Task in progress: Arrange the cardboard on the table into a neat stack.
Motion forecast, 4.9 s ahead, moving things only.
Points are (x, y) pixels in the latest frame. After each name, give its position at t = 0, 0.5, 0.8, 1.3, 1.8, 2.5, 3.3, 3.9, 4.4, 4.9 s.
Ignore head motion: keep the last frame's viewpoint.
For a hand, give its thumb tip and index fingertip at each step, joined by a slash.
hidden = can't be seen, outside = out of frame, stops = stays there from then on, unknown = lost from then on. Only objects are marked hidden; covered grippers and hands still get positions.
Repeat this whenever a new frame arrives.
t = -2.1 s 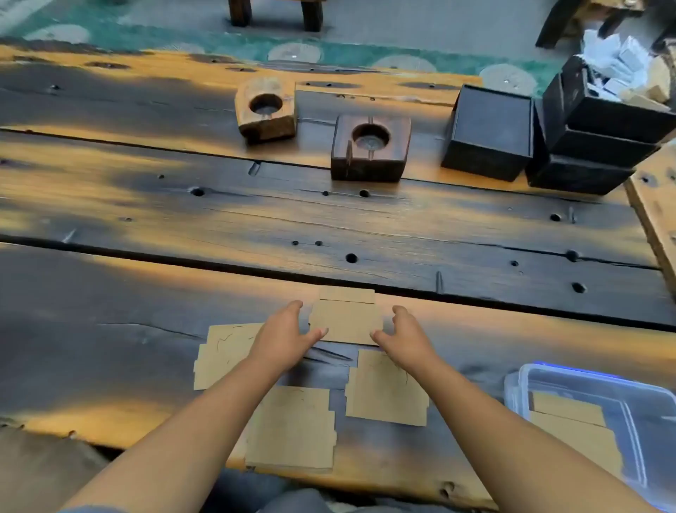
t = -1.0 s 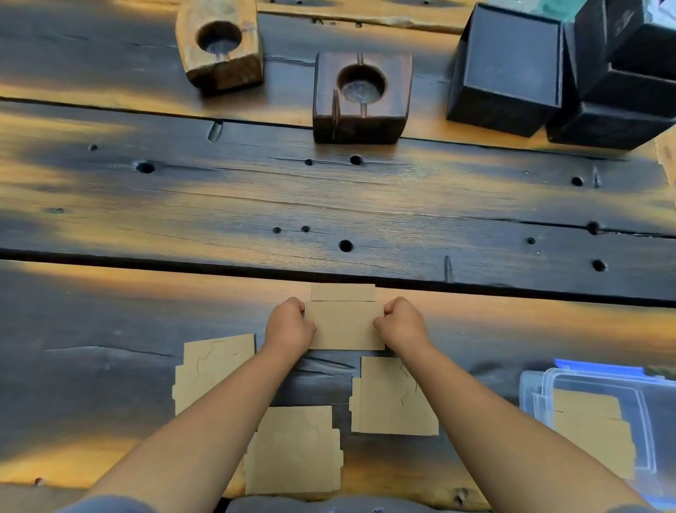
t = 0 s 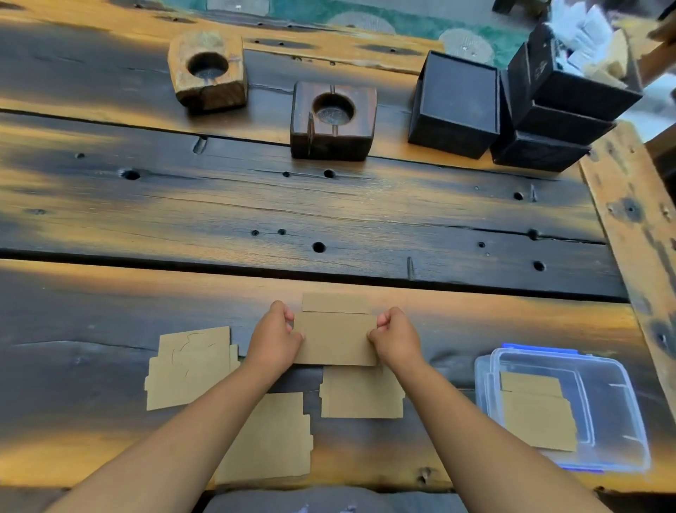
flat brown cardboard piece: (336, 331) (368, 375) (369, 385) (367, 386) (368, 385) (368, 384) (275, 417) (259, 447) (263, 445) (267, 444)
left hand: (298, 331)/(292, 322) (326, 373)/(323, 365) (330, 382)/(325, 378) (325, 385)/(324, 378) (330, 383)/(324, 373) (336, 384)/(328, 376) (237, 415)/(224, 411) (226, 441)/(215, 435) (238, 439)/(220, 435) (241, 445)/(223, 429)
right hand: (378, 334)/(380, 328) (410, 374)/(410, 370) (411, 387)/(410, 382) (406, 387)/(407, 382) (402, 385)/(407, 376) (401, 384)/(407, 378) (321, 403)/(324, 398) (302, 440)/(307, 433) (308, 437)/(313, 429) (299, 441)/(314, 426)

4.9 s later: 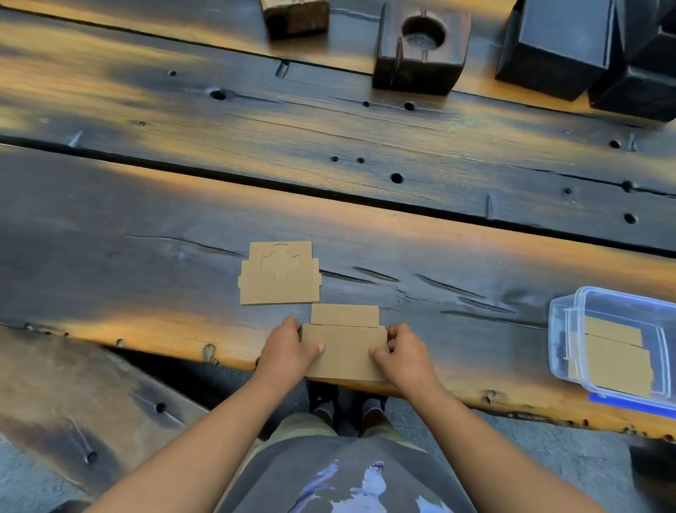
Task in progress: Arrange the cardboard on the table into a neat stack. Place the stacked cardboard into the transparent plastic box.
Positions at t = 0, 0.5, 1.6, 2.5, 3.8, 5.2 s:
flat brown cardboard piece: (344, 344) (346, 344) (351, 306) (281, 268) (300, 267) (670, 338)
left hand: (322, 341)/(303, 328) (324, 348)/(307, 337) (329, 312)/(309, 307) (258, 272)/(246, 264) (282, 269)/(266, 259) (648, 330)/(615, 309)
right hand: (373, 347)/(386, 336) (369, 347)/(378, 347) (376, 304)/(393, 298) (306, 268)/(321, 265) (322, 268)/(332, 265) outside

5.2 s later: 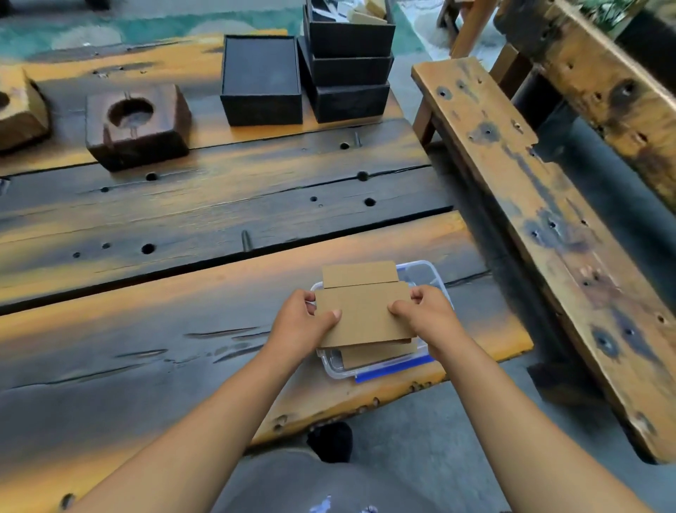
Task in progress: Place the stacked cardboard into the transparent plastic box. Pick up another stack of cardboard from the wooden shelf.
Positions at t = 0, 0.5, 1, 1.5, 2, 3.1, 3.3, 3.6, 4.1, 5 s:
flat brown cardboard piece: (363, 306) (373, 306) (387, 317) (384, 325) (379, 335) (377, 334) (377, 334) (378, 337) (383, 340) hidden
left hand: (338, 309)/(319, 300) (347, 310)/(335, 305) (361, 327)/(347, 328) (354, 339)/(348, 333) (354, 350)/(351, 340) (367, 348)/(350, 336) (364, 349)/(351, 335) (361, 347)/(348, 337) (359, 323)/(336, 303) outside
right hand: (389, 301)/(393, 301) (396, 306)/(404, 302) (403, 313)/(409, 308) (401, 323)/(409, 317) (398, 333)/(400, 320) (396, 331)/(397, 318) (399, 329)/(399, 321) (404, 332)/(402, 327) (396, 302)/(397, 290) outside

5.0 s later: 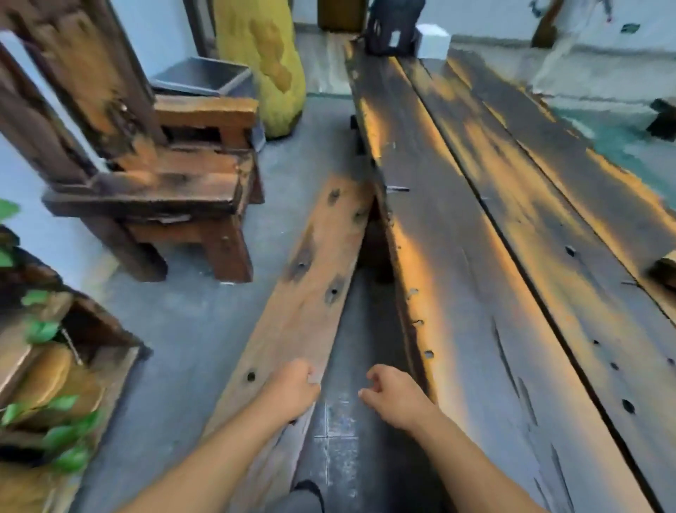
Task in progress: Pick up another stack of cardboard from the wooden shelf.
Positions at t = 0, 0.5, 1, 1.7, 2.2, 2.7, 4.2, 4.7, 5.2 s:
left hand: (308, 386)/(311, 382) (105, 478)/(107, 476) outside unknown
right hand: (360, 391)/(367, 384) (176, 404)/(179, 398) outside unknown

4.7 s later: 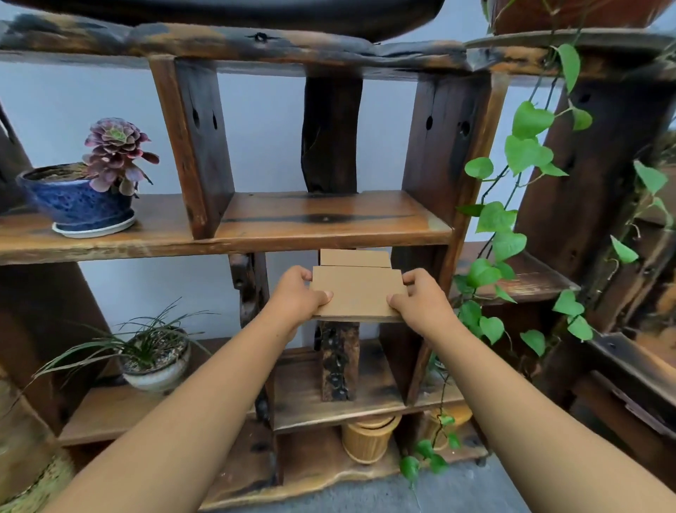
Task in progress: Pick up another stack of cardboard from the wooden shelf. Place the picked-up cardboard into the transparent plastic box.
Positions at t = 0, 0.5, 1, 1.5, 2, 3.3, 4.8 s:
stack of brown cardboard pieces: (357, 287) (572, 465) outside hidden hidden hidden hidden
left hand: (331, 291)/(318, 280) (532, 464)/(511, 427) outside unknown
right hand: (388, 295)/(399, 282) (631, 507)/(631, 484) unknown

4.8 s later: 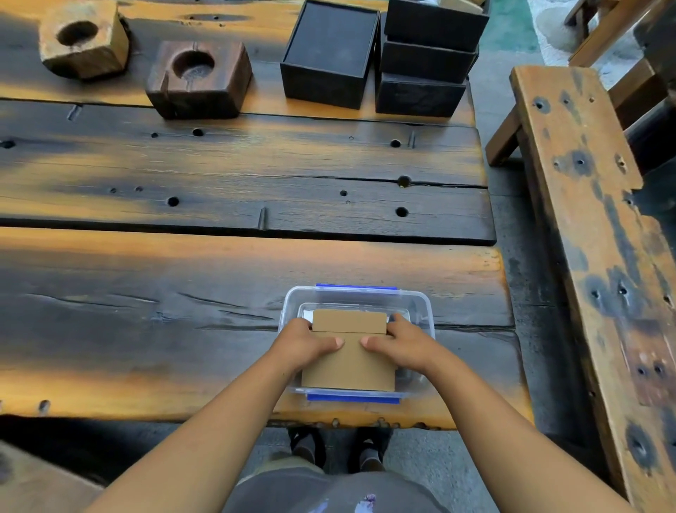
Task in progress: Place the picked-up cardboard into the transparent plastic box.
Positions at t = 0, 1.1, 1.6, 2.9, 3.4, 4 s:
left hand: (344, 341)/(328, 336) (341, 344)/(326, 332) (329, 346)/(325, 335) (331, 352)/(323, 332) (331, 344)/(321, 329) (333, 344)/(317, 331)
right hand: (360, 338)/(367, 333) (364, 346)/(371, 338) (370, 347)/(374, 340) (367, 356)/(374, 346) (368, 348)/(374, 340) (372, 339)/(382, 337)

